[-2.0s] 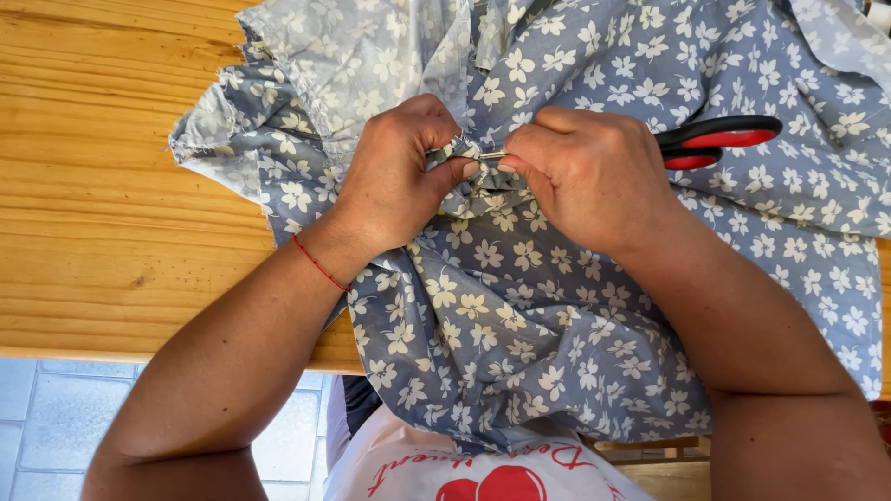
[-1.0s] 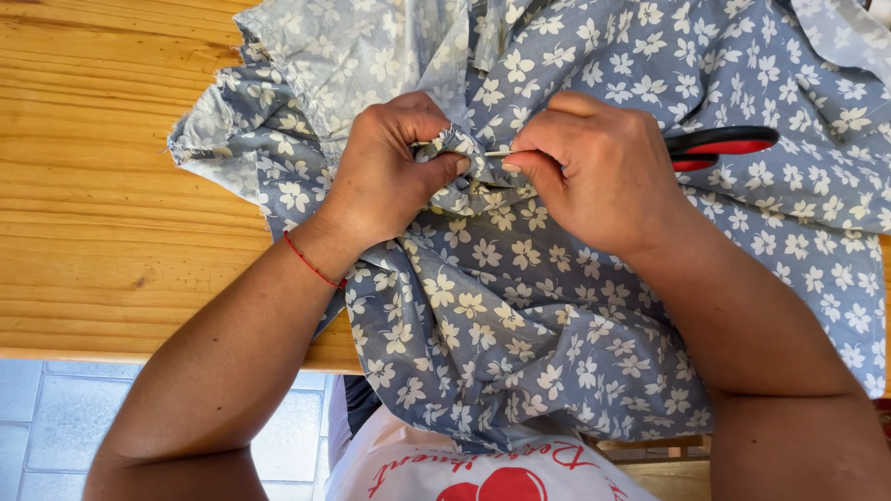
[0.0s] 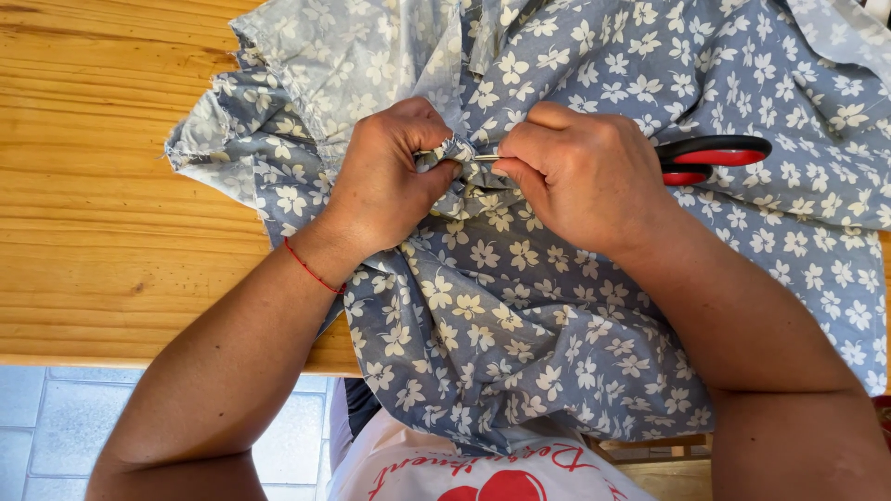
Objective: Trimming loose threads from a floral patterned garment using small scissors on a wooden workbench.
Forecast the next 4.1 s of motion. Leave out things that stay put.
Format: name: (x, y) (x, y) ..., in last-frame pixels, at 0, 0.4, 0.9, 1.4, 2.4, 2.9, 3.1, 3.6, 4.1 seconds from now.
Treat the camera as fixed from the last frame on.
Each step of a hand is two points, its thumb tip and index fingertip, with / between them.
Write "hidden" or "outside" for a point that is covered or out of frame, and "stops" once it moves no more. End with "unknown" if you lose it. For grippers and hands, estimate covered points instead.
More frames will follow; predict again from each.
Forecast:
red and black scissors: (664, 157) (664, 158) (661, 165) (651, 166) (628, 167) hidden hidden hidden (637, 158)
left hand: (462, 166)/(457, 166) (461, 167)/(463, 164) (457, 171)/(456, 169) (461, 178)/(481, 167) (464, 172)/(482, 156) (476, 152)/(482, 156) (474, 150)/(481, 168) (475, 158)/(482, 151) (494, 176)/(492, 171)
right hand: (496, 159)/(512, 161) (494, 161)/(511, 160) (516, 163)/(493, 146) (489, 159)/(473, 98) (490, 178)/(465, 95) (501, 135)/(489, 122) (519, 157)/(481, 113) (520, 127)/(505, 127) (501, 138)/(499, 114)

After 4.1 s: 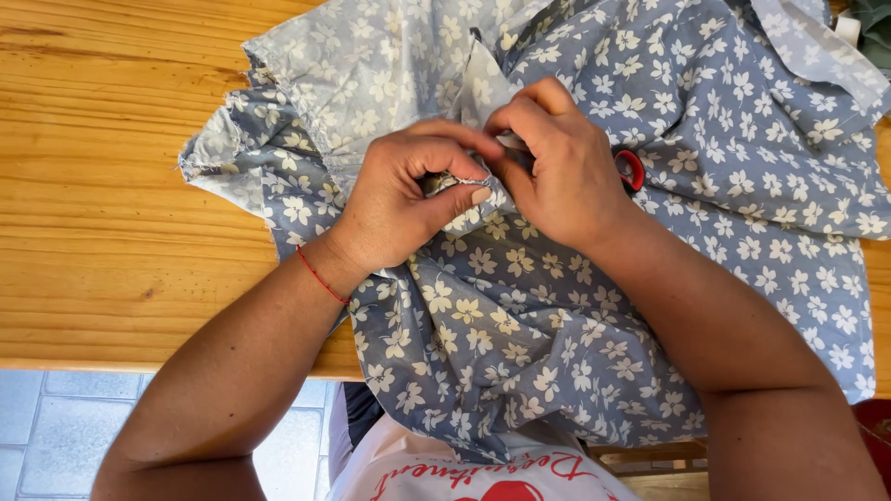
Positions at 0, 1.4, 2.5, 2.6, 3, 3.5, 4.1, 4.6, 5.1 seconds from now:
red and black scissors: (624, 170) (652, 173) (661, 171) (657, 178) (656, 190) stops
left hand: (490, 186)/(488, 181) (459, 170)/(475, 175) (461, 171)/(476, 166) stops
right hand: (497, 152)/(495, 129) (500, 170)/(518, 184) (498, 174)/(519, 185) (497, 179)/(517, 186) (498, 183)/(517, 188) (497, 181)/(516, 185) (495, 179)/(528, 184) (497, 182)/(521, 183) (497, 182)/(521, 185)

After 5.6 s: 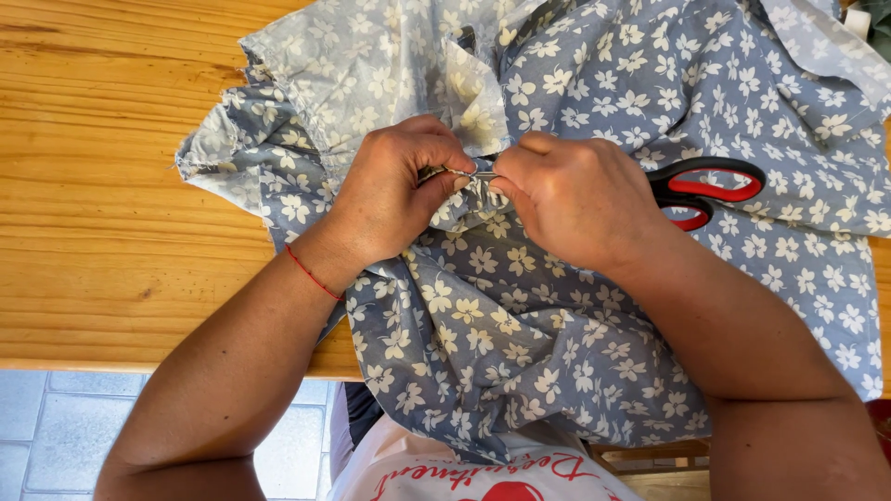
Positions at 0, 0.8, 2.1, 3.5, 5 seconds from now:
red and black scissors: (657, 188) (661, 196) (678, 194) (672, 172) (665, 192)
left hand: (466, 173)/(475, 169) (459, 170)/(474, 162) (456, 172)/(481, 164) (480, 163)/(473, 151) (467, 167)/(475, 161)
right hand: (496, 181)/(516, 181) (496, 178)/(529, 182) (501, 157)/(513, 127) (545, 149)/(530, 53) (507, 171)/(518, 175)

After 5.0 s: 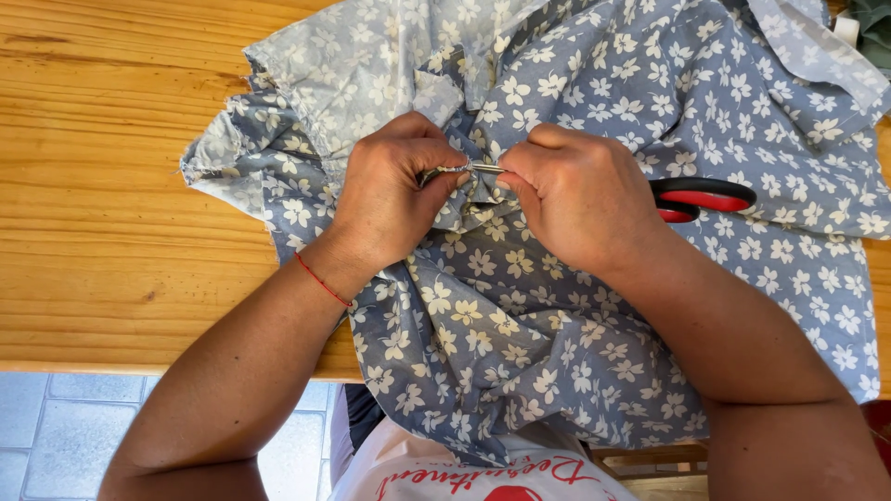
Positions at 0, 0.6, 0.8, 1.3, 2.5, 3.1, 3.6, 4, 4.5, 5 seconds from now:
blue floral garment: (518, 259) (518, 258) (519, 258) (518, 257) (519, 258) (520, 259) (523, 261) (523, 259) (526, 231) (529, 238)
red and black scissors: (659, 195) (650, 200) (650, 199) (647, 195) (652, 202) (652, 187) (651, 174) (651, 163) (748, 202) (768, 224)
left hand: (465, 171)/(473, 166) (469, 174)/(472, 171) (470, 171)/(470, 165) (469, 166)/(465, 156) (464, 176)/(472, 174) (453, 174)/(476, 162) (456, 177)/(492, 176) (469, 197)/(498, 217) (422, 166)/(433, 153) (405, 179)/(436, 169)
right hand: (504, 176)/(515, 179) (523, 181)/(494, 156) (522, 177)/(494, 153) (515, 169)/(498, 165) (515, 175)/(497, 167) (511, 155)/(502, 114) (520, 172)/(499, 172) (546, 155)/(467, 116) (576, 170)/(581, 182) (595, 193)/(540, 196)

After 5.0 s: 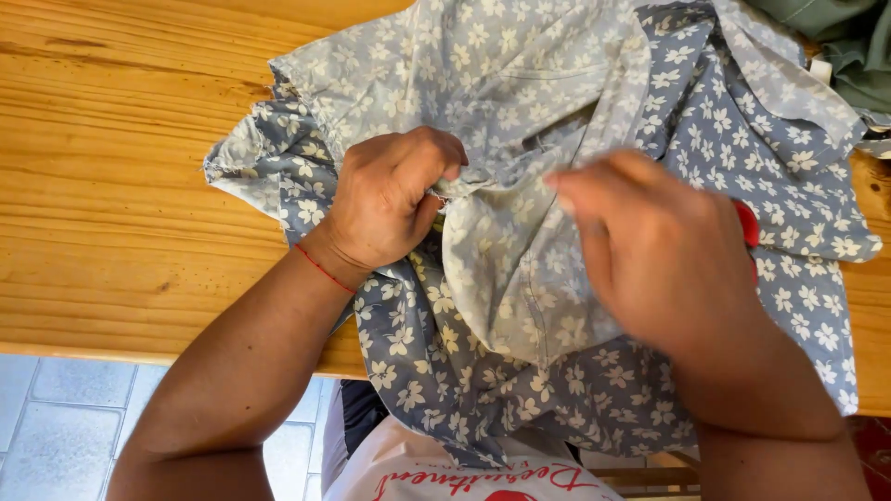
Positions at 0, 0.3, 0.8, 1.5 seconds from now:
red and black scissors: (745, 234) (651, 200) (656, 186) (664, 161)
left hand: (416, 185)/(446, 176) (445, 186)/(441, 177) (459, 161)/(441, 180) (448, 164)/(486, 99)
right hand: (591, 203)/(541, 204) (523, 183)/(500, 176) (513, 178)/(503, 170) (517, 159)/(518, 168)

